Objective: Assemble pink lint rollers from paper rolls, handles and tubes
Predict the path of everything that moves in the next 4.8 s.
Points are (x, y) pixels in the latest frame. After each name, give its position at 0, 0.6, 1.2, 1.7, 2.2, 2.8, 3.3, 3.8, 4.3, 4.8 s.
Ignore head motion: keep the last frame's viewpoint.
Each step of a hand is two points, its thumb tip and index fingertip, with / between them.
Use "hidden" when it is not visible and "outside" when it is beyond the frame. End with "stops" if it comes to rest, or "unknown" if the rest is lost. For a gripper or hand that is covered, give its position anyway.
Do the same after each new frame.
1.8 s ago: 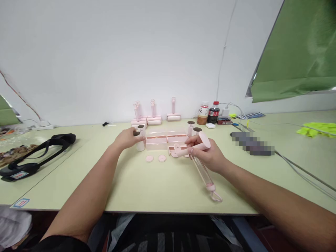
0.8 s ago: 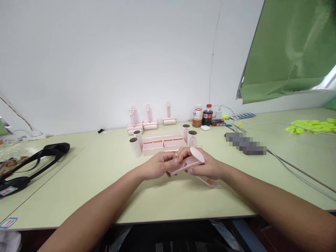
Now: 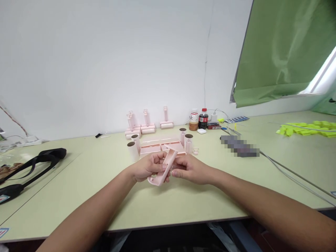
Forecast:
pink roller frame: (165, 168) (163, 171) (151, 151) (154, 160) (157, 161) (151, 161) stops
clear pink roller handle: hidden hidden (164, 190) (144, 186) (145, 187) (146, 182) (156, 159) (151, 156) (126, 150) (126, 155)
small pink handle cap with loop: hidden hidden hidden hidden hidden hidden hidden (164, 167) (163, 171) (160, 179)
left hand: (170, 169)/(171, 164) (168, 176)/(168, 176) (151, 152)/(147, 154) (149, 161)/(149, 161) (149, 162)/(150, 166) (149, 153)/(153, 154) (155, 148)/(151, 151) (155, 144)/(156, 152) (134, 143)/(125, 149) (130, 161)/(128, 156)
right hand: (170, 175)/(169, 177) (172, 185)/(168, 185) (168, 194)/(171, 195) (148, 192)/(151, 190) (148, 192)/(151, 190) (148, 186)/(148, 184) (158, 165)/(163, 165) (159, 170)/(170, 180) (162, 175)/(168, 180) (161, 183)/(173, 186)

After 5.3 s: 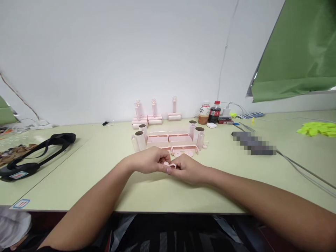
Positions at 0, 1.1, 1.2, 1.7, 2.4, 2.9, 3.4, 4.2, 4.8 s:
small pink handle cap with loop: (170, 165) (131, 146) (131, 147) stops
left hand: (172, 173)/(167, 168) (133, 153)/(134, 148) (132, 154)/(133, 148) (124, 130)/(121, 131) (157, 157)/(153, 158) (156, 158)/(146, 158) (167, 171)/(160, 170) (166, 172)/(164, 170) (166, 172)/(164, 170)
right hand: (166, 171)/(181, 172) (170, 179)/(168, 180) (170, 179)/(168, 180) (167, 180)/(160, 171) (170, 172)/(164, 167) (170, 170)/(164, 166) (173, 181)/(172, 183) (172, 181)/(170, 181) (172, 182)/(170, 181)

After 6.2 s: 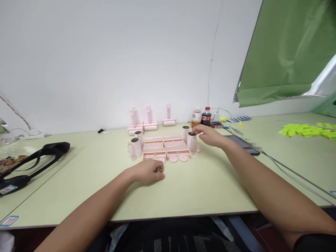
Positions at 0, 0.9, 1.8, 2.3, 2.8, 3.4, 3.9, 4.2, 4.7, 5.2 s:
white paper roll: (192, 141) (191, 140) (175, 146) (157, 153) (164, 159) (166, 160) (166, 162) (165, 162) (163, 157) (160, 155)
pink round end cap: (173, 158) (173, 158) (173, 158) (173, 158) (173, 161) (174, 164) (172, 153) (170, 156) (168, 151) (163, 148)
left hand: (163, 177)/(160, 176) (164, 177)/(160, 175) (171, 166)/(168, 143) (167, 160)/(163, 155) (171, 170)/(171, 158) (172, 169)/(171, 159) (171, 172)/(172, 162) (170, 173)/(171, 162) (169, 167)/(168, 156) (169, 160)/(165, 148)
right hand: (202, 137)/(192, 135) (200, 137)/(192, 137) (182, 137)/(184, 140) (177, 158)/(175, 161) (173, 169)/(169, 168) (176, 168)/(173, 166) (171, 156)/(173, 153) (170, 160)/(171, 156) (178, 150)/(178, 143) (181, 148)/(177, 143)

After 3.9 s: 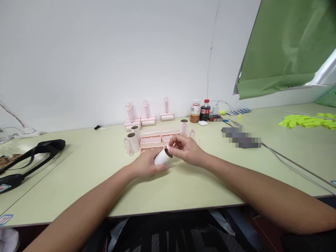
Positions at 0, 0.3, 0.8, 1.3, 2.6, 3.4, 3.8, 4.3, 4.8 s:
white paper roll: (163, 157) (162, 157) (161, 152) (157, 149) (149, 151) (151, 139) (158, 143) (159, 143) (159, 146)
pink round end cap: (170, 148) (168, 151) (165, 146) (160, 143) hidden hidden hidden hidden hidden
pink round end cap: (181, 152) (181, 152) (181, 152) (181, 152) (175, 159) (170, 150) (172, 142) (171, 141) (169, 139)
left hand: (168, 167)/(170, 157) (168, 168)/(169, 157) (167, 161)/(166, 151) (166, 155)/(162, 142) (145, 132)/(149, 139) (141, 136)/(144, 142) (149, 138)/(151, 142) (154, 141)/(156, 143) (163, 152)/(164, 149)
right hand: (169, 150)/(171, 148) (168, 154)/(169, 151) (176, 144)/(175, 137) (179, 142)/(175, 137) (180, 164)/(173, 163) (171, 154)/(169, 149) (171, 146)/(172, 139) (172, 145)/(172, 137) (173, 142)/(171, 139)

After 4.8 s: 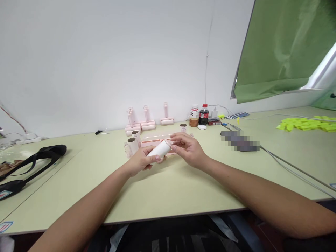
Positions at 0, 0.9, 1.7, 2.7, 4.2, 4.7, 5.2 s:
white paper roll: (159, 150) (156, 147) (157, 152) (159, 152) (155, 150) (161, 158) (159, 161)
pink round end cap: (168, 143) (162, 140) (162, 145) (164, 145) hidden hidden hidden
pink roller frame: (171, 153) (171, 153) hidden hidden (174, 162) (170, 166) (166, 169)
left hand: (162, 156)/(163, 153) (162, 153)/(162, 145) (166, 159)/(164, 153) (165, 158)/(160, 152) (159, 146)/(156, 141) (165, 155)/(164, 146) (162, 162)/(164, 143)
right hand: (172, 146)/(170, 144) (172, 151)/(175, 123) (171, 159)/(164, 148) (175, 152)/(168, 147) (171, 155)/(167, 145) (169, 150)/(169, 154) (167, 151)/(166, 157)

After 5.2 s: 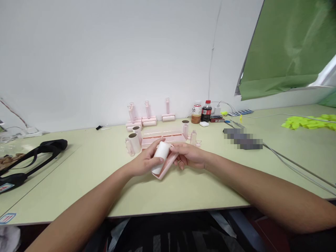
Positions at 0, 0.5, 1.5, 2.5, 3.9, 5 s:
white paper roll: (161, 157) (163, 160) (161, 162) (160, 155) (160, 153) (150, 150)
pink roller frame: (167, 165) (172, 159) (172, 157) (168, 153) (168, 150) (157, 150)
clear pink roller handle: (193, 138) (193, 138) (193, 138) (193, 138) (193, 138) (179, 145)
left hand: (163, 158)/(165, 139) (169, 168)/(177, 154) (171, 172)/(170, 156) (169, 160)/(167, 151) (167, 157)/(164, 149) (156, 139)/(156, 142)
right hand: (169, 147)/(167, 153) (169, 156)/(168, 161) (167, 168)/(172, 160) (167, 157)/(165, 152) (166, 157)/(165, 148) (175, 149)/(183, 149)

